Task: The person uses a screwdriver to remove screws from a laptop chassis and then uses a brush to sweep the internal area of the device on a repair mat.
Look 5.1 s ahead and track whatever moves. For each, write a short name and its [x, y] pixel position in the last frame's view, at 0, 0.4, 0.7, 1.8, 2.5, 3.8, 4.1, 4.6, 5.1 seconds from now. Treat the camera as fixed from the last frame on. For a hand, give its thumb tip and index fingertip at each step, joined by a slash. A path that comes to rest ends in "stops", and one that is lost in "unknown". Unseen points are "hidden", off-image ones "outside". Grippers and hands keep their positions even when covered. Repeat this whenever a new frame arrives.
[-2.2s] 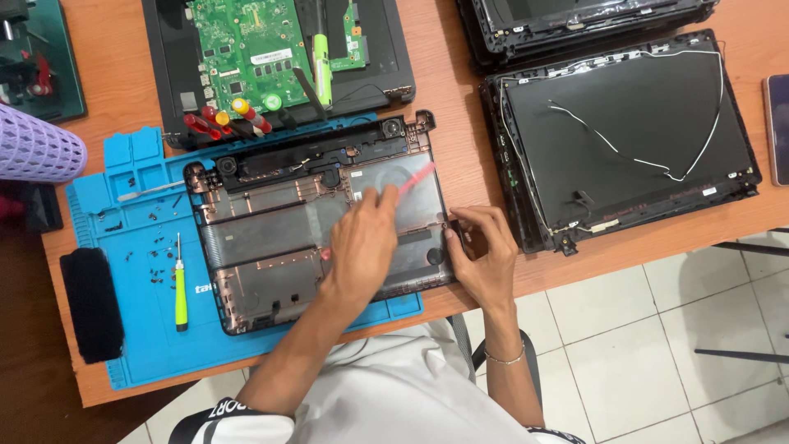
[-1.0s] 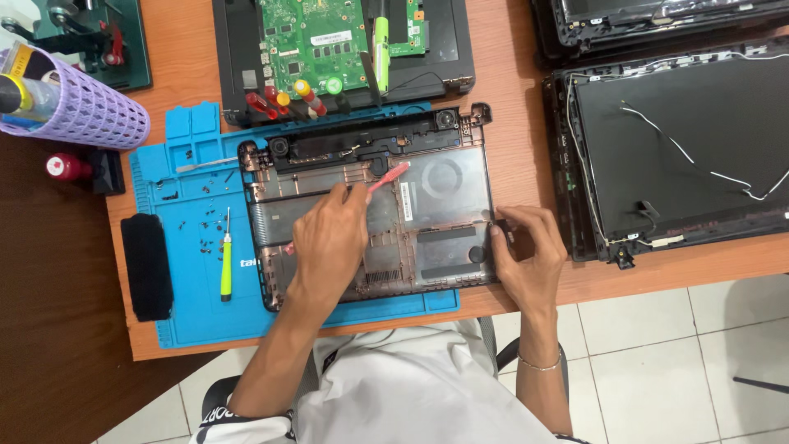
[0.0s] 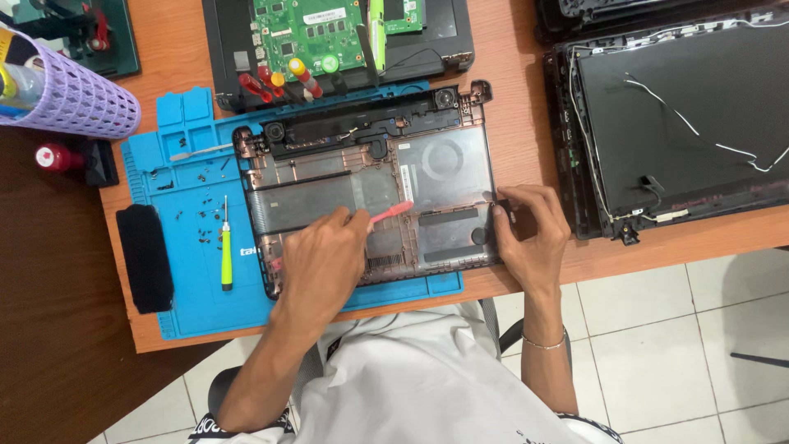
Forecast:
pink toothbrush: [376, 218] [366, 232] [359, 228] [368, 244] [377, 248] [388, 243] [389, 243] [369, 246] [358, 250]
left hand: [364, 227]/[355, 234] [357, 243]/[346, 246] [348, 240]/[340, 242] [356, 252]/[351, 257] [368, 255]/[360, 257] [361, 251]/[366, 250] [360, 252]/[367, 251] [355, 254]/[346, 257] [345, 260]/[339, 261]
right hand: [498, 206]/[504, 188] [498, 207]/[501, 190] [497, 208]/[500, 192] [497, 209]/[501, 191] [498, 209]/[502, 193] [497, 207]/[501, 191] [498, 207]/[501, 191] [500, 207]/[501, 193] [438, 251]/[441, 227]

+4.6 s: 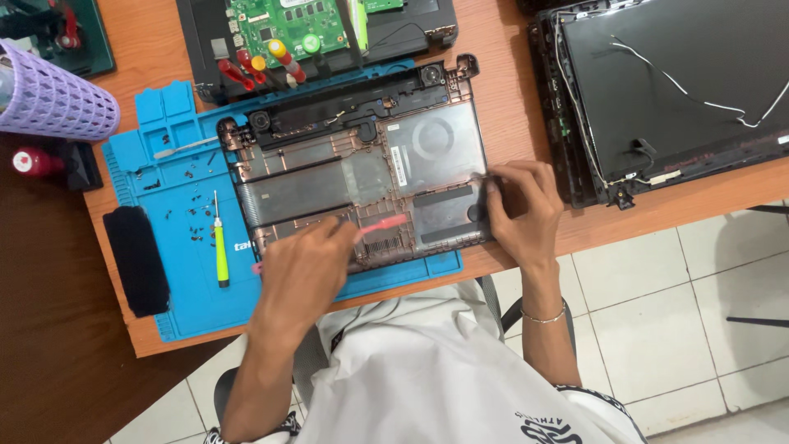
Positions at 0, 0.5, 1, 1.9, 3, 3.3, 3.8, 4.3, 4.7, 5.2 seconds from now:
pink toothbrush: [366, 231] [354, 235] [356, 238] [365, 245] [334, 247] [338, 248] [341, 249] [332, 237] stops
left hand: [352, 240]/[343, 243] [342, 247]/[337, 248] [343, 247]/[337, 247] [350, 256]/[346, 257] [322, 260]/[314, 263] [327, 256]/[319, 261] [328, 262]/[320, 267] [318, 248]/[313, 250] stops
right hand: [495, 183]/[495, 168] [436, 231]/[437, 206] [413, 262]/[420, 219] stops

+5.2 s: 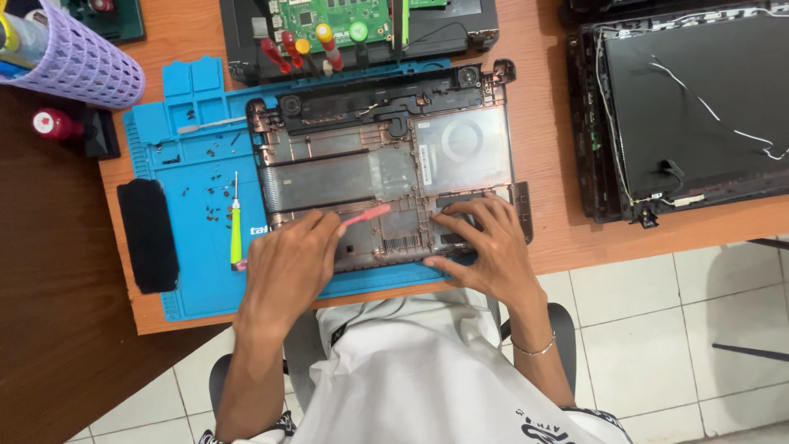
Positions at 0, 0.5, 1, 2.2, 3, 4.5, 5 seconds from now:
pink toothbrush: [350, 221] [363, 214] [365, 212] [367, 224] [353, 252] [371, 247] [373, 252]
left hand: [338, 231]/[330, 234] [353, 219]/[342, 222] [354, 221]/[346, 220] [355, 229]/[347, 233] [340, 256]/[331, 263] [361, 254]/[347, 258] [361, 258]/[349, 262]
right hand: [425, 264]/[437, 219] [426, 264]/[439, 218] [426, 264]/[438, 217] [427, 264]/[442, 219] [429, 263]/[442, 220] [443, 260]/[450, 237] [442, 258]/[450, 237]

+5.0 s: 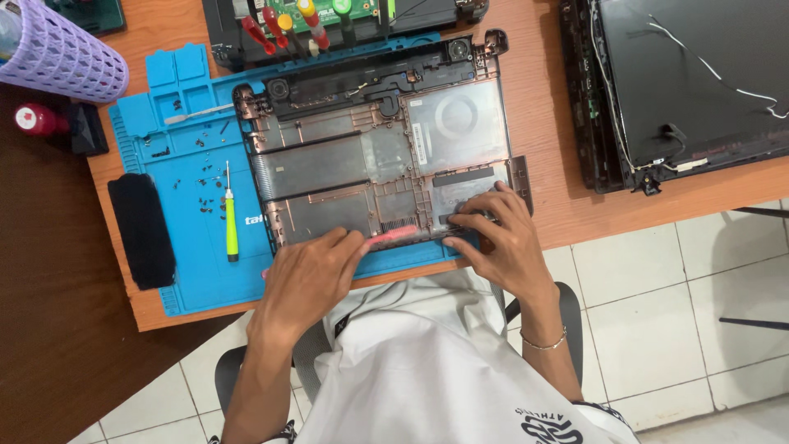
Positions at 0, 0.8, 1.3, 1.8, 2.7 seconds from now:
pink toothbrush: [375, 241] [388, 242] [389, 238] [397, 224] [409, 236]
left hand: [363, 247]/[351, 252] [372, 248]/[363, 251] [376, 246]/[365, 249] [382, 236]/[374, 235] [378, 255]/[384, 244]
right hand: [445, 243]/[452, 221] [446, 243]/[455, 222] [447, 245]/[455, 223] [458, 242]/[464, 220] [468, 239]/[476, 219]

